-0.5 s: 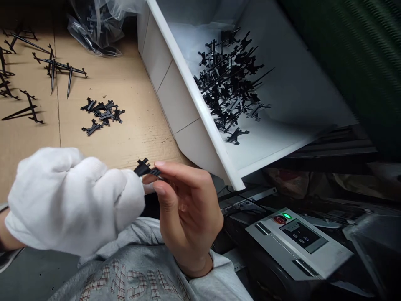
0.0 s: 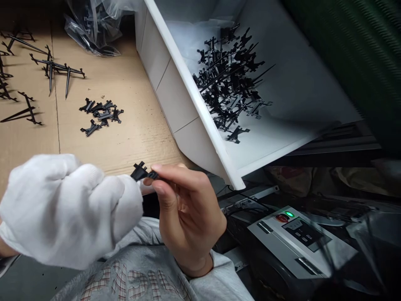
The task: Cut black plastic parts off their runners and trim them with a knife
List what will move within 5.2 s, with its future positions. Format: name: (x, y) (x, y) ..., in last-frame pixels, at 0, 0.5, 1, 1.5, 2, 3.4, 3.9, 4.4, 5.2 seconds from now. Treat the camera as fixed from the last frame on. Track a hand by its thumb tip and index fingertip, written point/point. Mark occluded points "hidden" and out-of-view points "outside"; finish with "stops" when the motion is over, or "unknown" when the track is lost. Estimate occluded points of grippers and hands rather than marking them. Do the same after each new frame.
metal craft knife: (150, 186) (149, 187) (153, 187) (151, 186) (176, 179) (161, 196) (170, 187) (166, 196) (168, 199)
right hand: (149, 182)/(146, 170) (146, 186)/(147, 166) (156, 177)/(155, 161) (151, 176)/(150, 165) (149, 166)/(148, 175) (136, 205)/(144, 186) (144, 199)/(154, 180) (138, 202)/(148, 195) (137, 211)/(148, 196)

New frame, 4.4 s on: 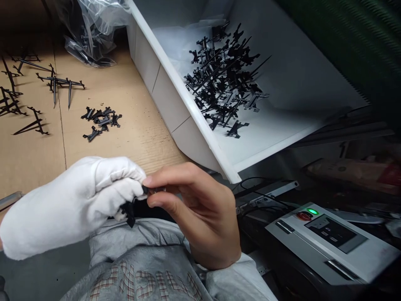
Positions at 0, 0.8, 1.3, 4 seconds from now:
metal craft knife: (157, 191) (159, 193) (173, 172) (193, 275)
black plastic forked part: hidden hidden (95, 125) (107, 166)
left hand: (144, 181)/(142, 202) (146, 182)/(134, 208) (91, 115)/(84, 122) unknown
right hand: (133, 198)/(138, 189) (132, 205)/(139, 191) (165, 168)/(167, 158) (177, 270)/(169, 261)

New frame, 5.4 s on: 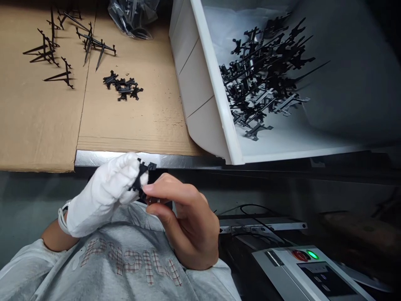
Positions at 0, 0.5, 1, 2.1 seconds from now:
metal craft knife: (158, 201) (156, 199) (161, 184) (177, 174)
left hand: (149, 156)/(128, 185) (145, 155)/(127, 183) (152, 172)/(125, 189) (319, 86)/(327, 98)
right hand: (141, 203)/(138, 192) (138, 206)/(135, 189) (151, 187)/(149, 173) (173, 176)/(166, 166)

